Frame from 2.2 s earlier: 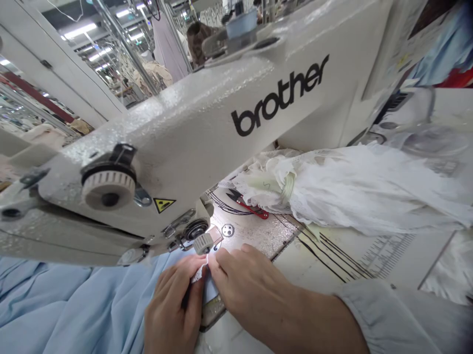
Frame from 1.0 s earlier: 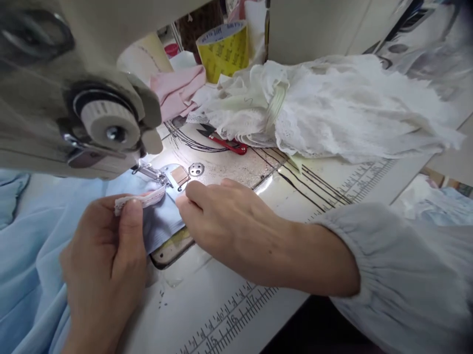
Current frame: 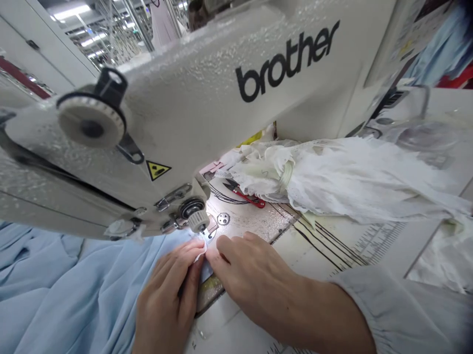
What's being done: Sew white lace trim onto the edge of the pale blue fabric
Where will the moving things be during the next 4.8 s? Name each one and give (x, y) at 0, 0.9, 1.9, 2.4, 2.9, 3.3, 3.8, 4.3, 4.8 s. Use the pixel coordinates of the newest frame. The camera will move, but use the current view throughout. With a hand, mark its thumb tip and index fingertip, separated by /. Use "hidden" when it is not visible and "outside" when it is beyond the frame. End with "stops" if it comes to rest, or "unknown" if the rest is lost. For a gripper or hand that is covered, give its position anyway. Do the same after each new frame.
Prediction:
pale blue fabric piece: (96, 295) (97, 293) (96, 291) (96, 295) (96, 296) (86, 292) (91, 294) (94, 285) (94, 286)
left hand: (197, 266)/(207, 253) (195, 265)/(202, 254) (199, 264)/(205, 255) (197, 264)/(205, 255) (194, 260)/(201, 248) stops
right hand: (232, 270)/(215, 261) (234, 266)/(217, 262) (238, 277)/(225, 272) (236, 269)/(221, 271) (229, 265)/(217, 261) (231, 253)/(228, 262) (232, 254)/(220, 260) (232, 255)/(221, 260) (233, 254)/(218, 256)

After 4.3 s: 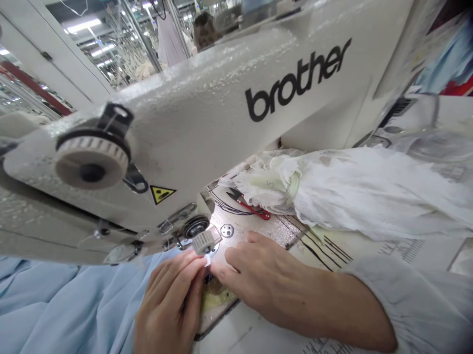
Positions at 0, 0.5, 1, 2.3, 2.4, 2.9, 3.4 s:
pale blue fabric piece: (92, 307) (93, 308) (87, 311) (86, 312) (89, 311) (86, 312) (82, 314)
left hand: (198, 277)/(207, 265) (199, 276)/(207, 264) (196, 269)/(202, 260) (195, 265)/(201, 257) (195, 265)/(201, 257) (197, 267)/(204, 256) (195, 270)/(205, 257)
right hand: (237, 272)/(225, 277) (238, 272)/(223, 272) (232, 269)/(221, 271) (235, 263)/(219, 260) stops

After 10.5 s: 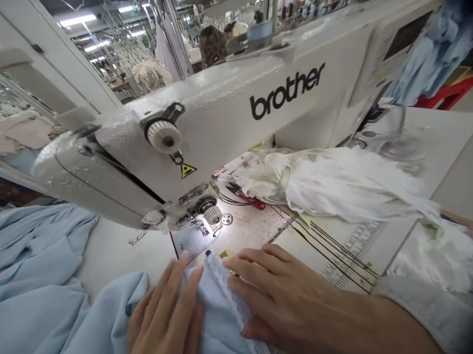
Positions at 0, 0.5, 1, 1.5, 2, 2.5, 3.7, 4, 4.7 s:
pale blue fabric piece: (177, 315) (180, 306) (180, 300) (178, 307) (178, 302) (180, 304) (183, 306) (181, 301) (183, 274)
white lace trim strip: (236, 303) (247, 301) (235, 290) (238, 295) (236, 294) (240, 295) (236, 296) (232, 294) (224, 265)
left hand: (193, 300)/(200, 267) (215, 266)/(209, 260) (209, 262)/(209, 267) (221, 266)/(213, 272) (218, 268)/(207, 281) (219, 266)/(214, 275) (212, 261)/(206, 267) (207, 256)/(204, 262) (201, 236)/(199, 241)
right hand: (238, 337)/(229, 288) (238, 286)/(225, 260) (219, 265)/(209, 255) (220, 258)/(213, 256) (220, 252)/(212, 255) (223, 254)/(213, 257) (223, 254)/(213, 244) (232, 294)/(229, 276) (221, 266)/(222, 251)

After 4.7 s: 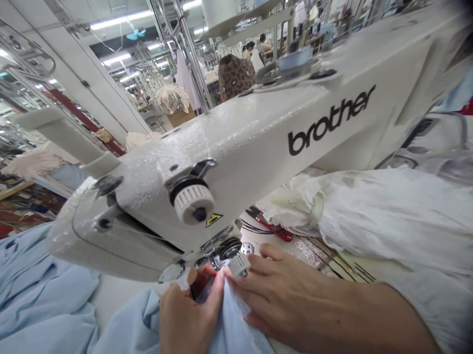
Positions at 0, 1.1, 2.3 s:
left hand: (220, 271)/(216, 276) (214, 271)/(207, 279) (212, 269)/(211, 279)
right hand: (244, 318)/(244, 294) (238, 300)/(232, 272) (242, 289)/(234, 278)

